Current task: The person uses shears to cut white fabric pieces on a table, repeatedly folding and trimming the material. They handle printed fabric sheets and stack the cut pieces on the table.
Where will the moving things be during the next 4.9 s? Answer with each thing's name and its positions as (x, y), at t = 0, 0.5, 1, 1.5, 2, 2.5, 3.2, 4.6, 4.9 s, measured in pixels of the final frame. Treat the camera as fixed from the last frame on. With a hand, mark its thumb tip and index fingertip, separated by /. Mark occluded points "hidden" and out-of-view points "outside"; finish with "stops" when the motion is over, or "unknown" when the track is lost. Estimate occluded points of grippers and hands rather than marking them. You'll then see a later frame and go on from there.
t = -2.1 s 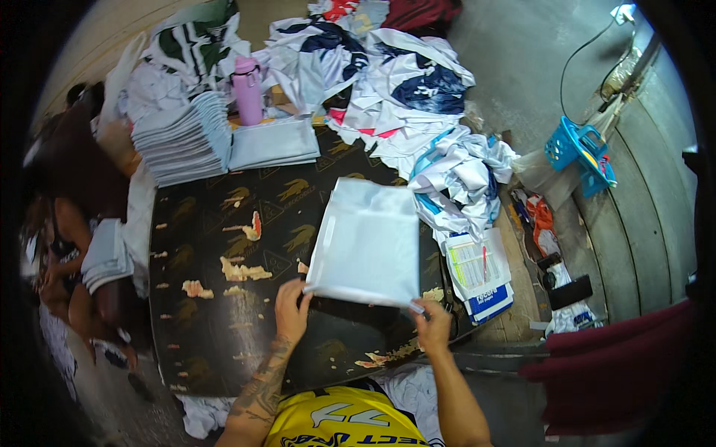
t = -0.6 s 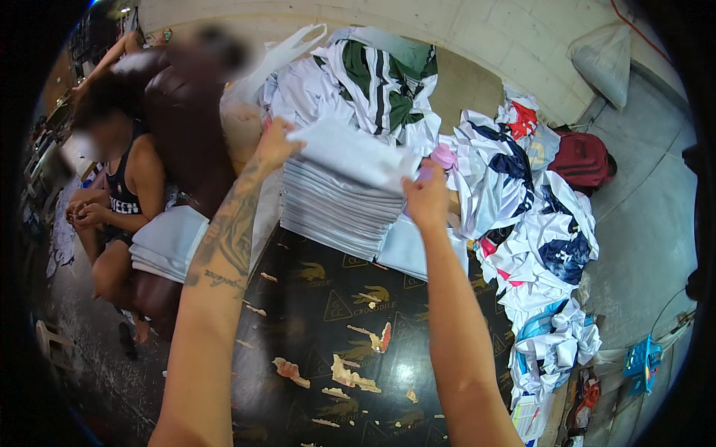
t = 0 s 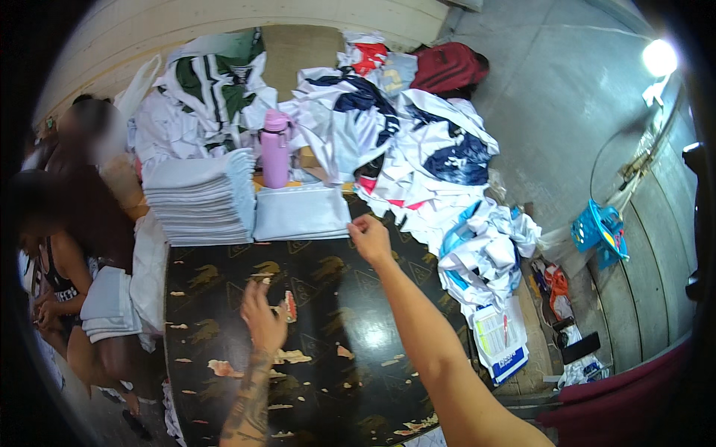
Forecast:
navy printed fabric sheet with white border: (453, 154) (447, 155) (436, 206) outside outside (289, 412) (295, 365) (354, 391) (350, 392)
large green-handled shears: hidden hidden hidden hidden (471, 387) (471, 387) (471, 387) (450, 426) (456, 428)
left hand: (281, 305)/(262, 283) (315, 342)/(290, 316) (337, 340)/(303, 313) (77, 374)/(70, 349) outside (211, 425)/(183, 410) (211, 307)/(184, 283) (410, 442)/(411, 436) (413, 444)/(412, 439)
right hand: (347, 224)/(355, 225) (419, 190)/(428, 184) (398, 344)/(396, 345) (411, 324)/(409, 315) (456, 342)/(442, 329) (403, 435)/(404, 408) (388, 387)/(404, 357) (468, 443)/(469, 428) (472, 442)/(479, 432)

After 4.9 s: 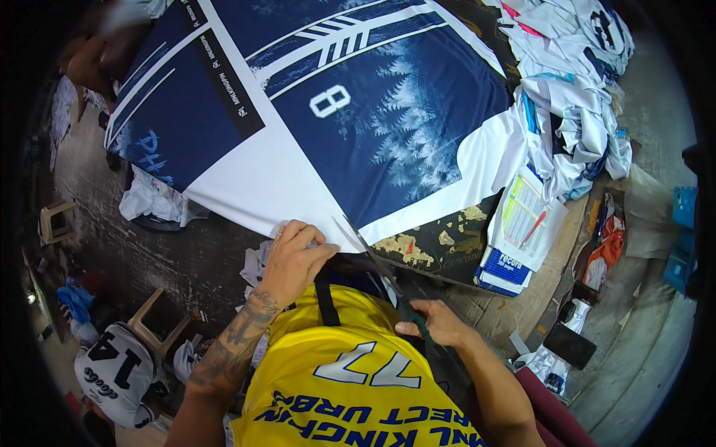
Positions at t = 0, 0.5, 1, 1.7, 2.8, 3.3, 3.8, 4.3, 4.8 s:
navy printed fabric sheet with white border: (308, 95) (300, 97) (287, 85) (280, 86) (255, 145) (196, 136) (192, 193) (510, 72) (429, 21)
large green-handled shears: (394, 288) (361, 244) (309, 159) (242, 50) (433, 107) (516, 235) stops
left hand: (329, 259)/(333, 250) (333, 258)/(339, 252) (332, 271)/(335, 257) (341, 252)/(351, 255) (139, 127)/(119, 123) (207, 129)/(184, 105) (182, 180)/(185, 182) outside outside
right hand: (393, 328)/(409, 323) (361, 287)/(377, 287) (304, 205)/(341, 219) (230, 83)/(267, 105) (403, 141)/(424, 167) (464, 236)/(479, 231) (194, 199)/(205, 179) unknown

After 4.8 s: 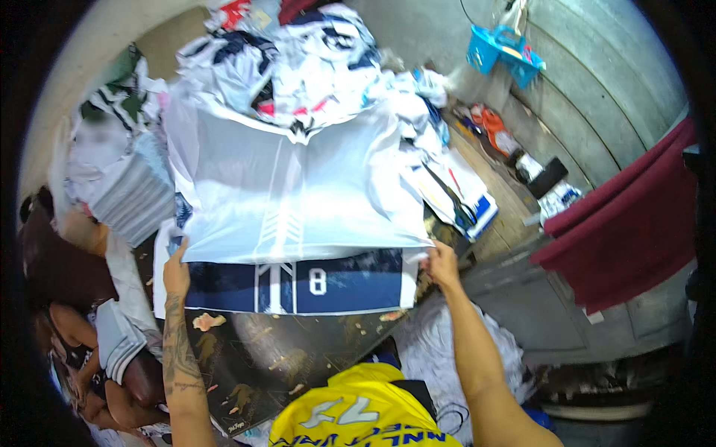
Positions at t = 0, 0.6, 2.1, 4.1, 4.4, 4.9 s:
navy printed fabric sheet with white border: (296, 190) (292, 241) (359, 271) (278, 292) (263, 295) (264, 287)
navy fabric panel with number 8: (296, 285) (296, 285) (329, 229) (351, 174) (342, 173) (328, 170)
left hand: (181, 264)/(185, 236) (220, 319)/(201, 303) unknown
right hand: (428, 250)/(422, 243) (399, 299)/(415, 297) (563, 62)/(558, 53) (441, 268)/(444, 266) (394, 275)/(394, 267) (389, 274)/(393, 268)

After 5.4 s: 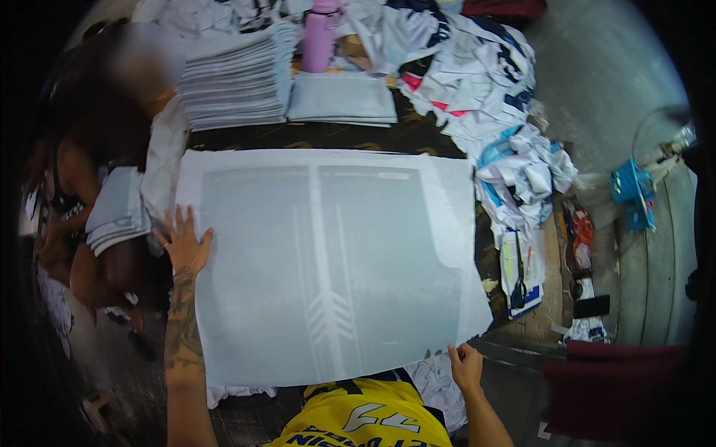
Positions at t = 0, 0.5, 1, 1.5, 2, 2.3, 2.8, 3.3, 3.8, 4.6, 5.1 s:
navy fabric panel with number 8: (456, 207) (457, 208) (454, 214) (458, 224) (467, 230) (467, 231) (459, 226) (453, 208) (463, 196) (460, 207) (449, 205)
large green-handled shears: (519, 282) (519, 282) (517, 271) (519, 293) (451, 392) (440, 369) (454, 343) (460, 316) (487, 295) (474, 303) (441, 299)
left hand: (213, 233)/(195, 204) (385, 201)/(386, 183) (437, 307)/(435, 301) (427, 355)/(431, 347) (430, 345)/(429, 343) (429, 357)/(433, 345) (424, 359)/(431, 347) (426, 360)/(429, 350) (440, 299)/(441, 285) (435, 334)/(439, 320) (425, 341)/(431, 330)
right hand: (450, 349)/(457, 356) (460, 253)/(466, 231) (506, 296)/(513, 280) (510, 312)/(511, 311) (449, 420)/(445, 416) (424, 393)/(430, 395) (439, 369)/(445, 381) (445, 336)/(449, 353) (503, 314)/(503, 313) (482, 329)/(492, 325) (438, 331)/(448, 342)

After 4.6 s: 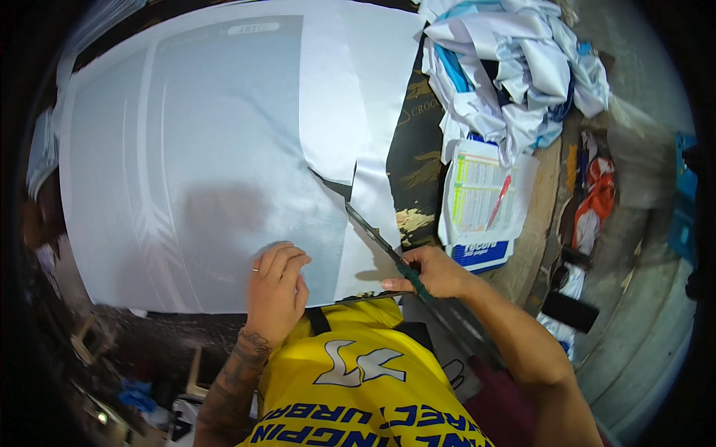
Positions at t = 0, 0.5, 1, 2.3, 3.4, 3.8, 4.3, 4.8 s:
navy printed fabric sheet with white border: (207, 162) (199, 155) (197, 154) (197, 148) (185, 153) (166, 146) (166, 146) (178, 154)
large green-handled shears: (383, 244) (318, 230) (310, 158) (358, 23) (262, 27) (228, 26) (180, 40) (140, 54)
left hand: (300, 281)/(308, 261) (285, 287)/(296, 273) (281, 293)/(290, 287) (297, 85)/(294, 52) (312, 86)/(300, 57) (209, 98)/(204, 73) (103, 125)/(97, 116) (190, 199)/(196, 184)
right hand: (385, 290)/(412, 284) (297, 281)/(323, 296) (280, 201)/(305, 235) (397, 45)/(415, 34) (282, 40)/(326, 17) (234, 46)/(279, 17) (182, 61)/(222, 24) (139, 77)/(169, 36)

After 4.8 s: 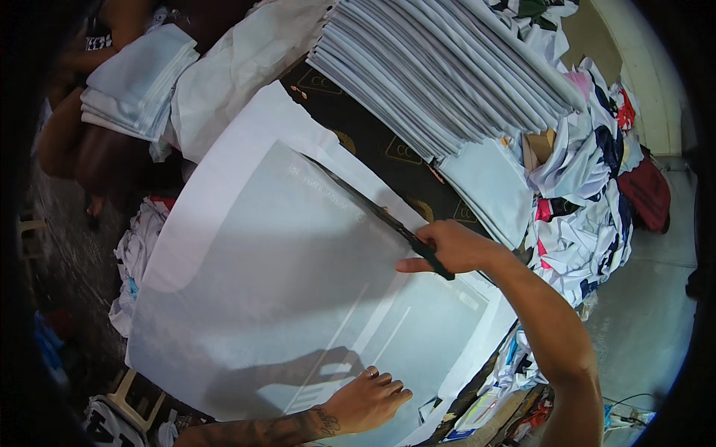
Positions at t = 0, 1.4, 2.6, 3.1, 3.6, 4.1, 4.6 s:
navy printed fabric sheet with white border: (308, 291) (381, 298) (379, 347) (369, 321) (363, 334) (364, 328) (370, 320)
large green-handled shears: (392, 223) outside (298, 425) (250, 434) (231, 399) (272, 408) (320, 394)
left hand: (394, 404)/(402, 397) (263, 407)/(261, 383) outside/(272, 445) (231, 307)/(235, 295) (245, 347)/(248, 328) (241, 349)/(245, 330) (237, 356)/(240, 331)
right hand: (395, 273)/(438, 260) outside outside (229, 445)/(217, 444) (201, 399)/(191, 406) (245, 422)/(244, 430) (303, 429)/(308, 428)

